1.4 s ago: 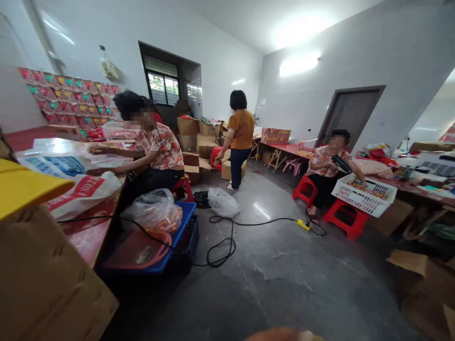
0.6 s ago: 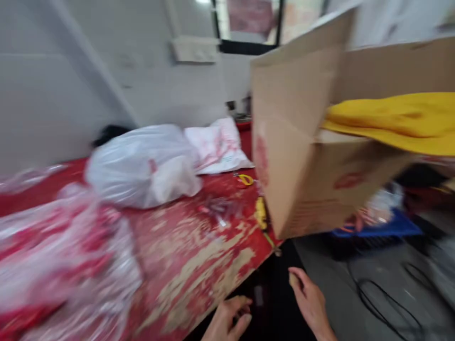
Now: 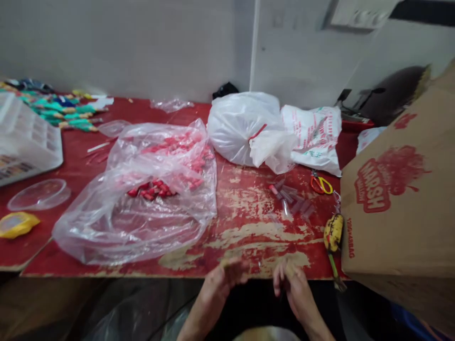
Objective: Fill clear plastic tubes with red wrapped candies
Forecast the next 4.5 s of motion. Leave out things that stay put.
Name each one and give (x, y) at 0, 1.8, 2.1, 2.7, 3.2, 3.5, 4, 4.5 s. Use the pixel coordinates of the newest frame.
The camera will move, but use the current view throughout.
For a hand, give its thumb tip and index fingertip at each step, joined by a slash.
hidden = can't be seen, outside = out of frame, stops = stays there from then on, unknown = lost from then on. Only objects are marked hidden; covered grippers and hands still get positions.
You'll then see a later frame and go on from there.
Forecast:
red string tie: (258, 132) (258, 132) (258, 132) (258, 132) (258, 132) (258, 132) (243, 152) (245, 157)
left hand: (223, 267)/(239, 260) (255, 154)/(260, 157) (253, 163)/(254, 165) unknown
right hand: (286, 262)/(282, 283) (260, 169)/(255, 165) (264, 159)/(259, 163) (244, 187)/(244, 177) (246, 171)/(247, 162) (243, 198)/(245, 183) (264, 177)/(260, 184) (249, 150)/(250, 152)

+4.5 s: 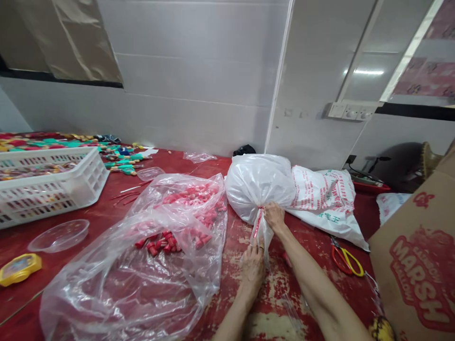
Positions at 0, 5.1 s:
white plastic bag of clear tubes: (260, 187) (279, 194)
left hand: (254, 256)/(262, 237) (282, 222)/(290, 218)
right hand: (263, 208)/(265, 210) (294, 299)/(300, 273)

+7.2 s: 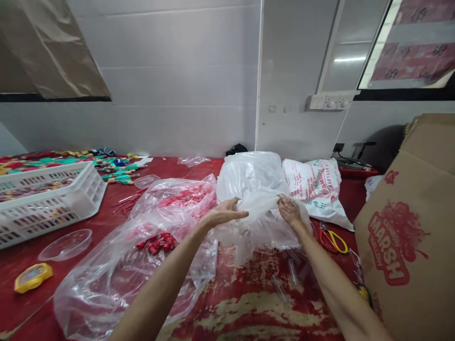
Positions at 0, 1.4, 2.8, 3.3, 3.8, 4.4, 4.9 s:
white plastic bag of clear tubes: (254, 191) (256, 191) (250, 178) (252, 188) (248, 184) stops
left hand: (247, 214)/(244, 204) (236, 191)/(236, 196) (252, 216)/(259, 210) (254, 234)/(259, 233) (230, 218)/(233, 214) (235, 232)/(237, 235) (231, 209)/(224, 204)
right hand: (275, 197)/(275, 194) (307, 206)/(302, 215) unknown

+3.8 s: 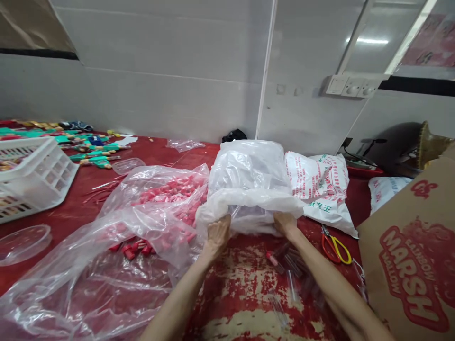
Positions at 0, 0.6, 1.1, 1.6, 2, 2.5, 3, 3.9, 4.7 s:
white plastic bag of clear tubes: (249, 183) (246, 184) (247, 182) (248, 179) (248, 182) (248, 182) (257, 195) stops
clear tube with red candy: (275, 262) (275, 262) (275, 262) (275, 262) (275, 262) (275, 262) (265, 257) (275, 339) outside
left hand: (224, 219)/(228, 215) (230, 238)/(232, 241) (226, 208)/(218, 202) (215, 194)/(217, 195) (215, 202)/(214, 197) (240, 226)/(235, 208) (247, 295)/(251, 290) outside outside
right hand: (272, 220)/(275, 216) (280, 233)/(274, 227) (261, 194)/(259, 183) (259, 181)/(260, 185) (266, 188)/(268, 180) (276, 219)/(282, 204) (274, 269)/(274, 266) outside outside

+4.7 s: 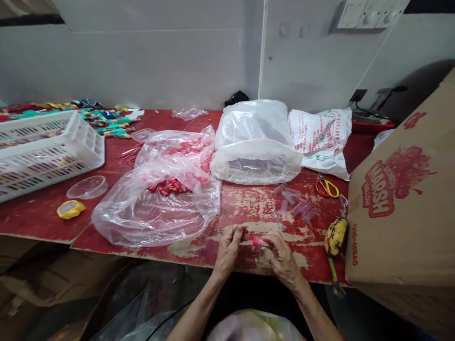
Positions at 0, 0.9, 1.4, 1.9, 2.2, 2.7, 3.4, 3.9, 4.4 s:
clear tube with red candy: (256, 242) (252, 234) (260, 211) stops
red wrapped candy: hidden hidden hidden (157, 212) (218, 241) (251, 243) (253, 224) (255, 216) (255, 216)
clear plastic tube: hidden hidden hidden (276, 219) (264, 232) (260, 246) hidden hidden (263, 223)
red wrapped candy: hidden hidden hidden hidden hidden hidden hidden (172, 183) (182, 199)
left hand: (240, 228)/(244, 230) (244, 239)/(248, 235) (184, 188)/(185, 189) (159, 208)/(158, 209) (213, 244)/(211, 235) (248, 243)/(247, 236) (235, 234)/(234, 219) (179, 183)/(179, 184) (189, 199)/(185, 196)
right hand: (267, 248)/(259, 240) (255, 243)/(250, 234) (271, 222)/(273, 214) (272, 222)/(273, 214) (262, 237)/(257, 229) (262, 249)/(254, 239) (257, 231)/(252, 222) (258, 230)/(252, 217) (280, 211)/(280, 204)

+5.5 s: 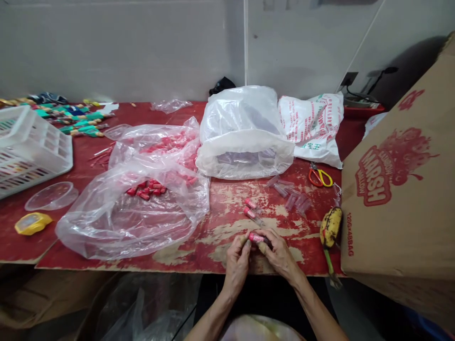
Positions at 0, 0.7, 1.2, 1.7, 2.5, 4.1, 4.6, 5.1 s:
red wrapped candy: (255, 237) (253, 239) (252, 244) (247, 242) (246, 240) (251, 258) (244, 266) (236, 272)
clear plastic tube: (264, 241) (263, 243) (263, 245) (256, 244) (256, 242) (257, 261) (251, 270) (244, 273)
left hand: (252, 242)/(256, 235) (246, 241)/(247, 231) (248, 246)/(248, 240) (242, 245)/(243, 238) (240, 242)/(241, 236) (244, 263)/(244, 262) (238, 269)/(238, 269) (232, 277)/(235, 264)
right hand: (258, 241)/(253, 234) (261, 246)/(257, 235) (259, 248)/(258, 237) (262, 239)/(262, 247) (259, 242)/(258, 241) (261, 262)/(265, 252) (252, 270)/(261, 270) unknown

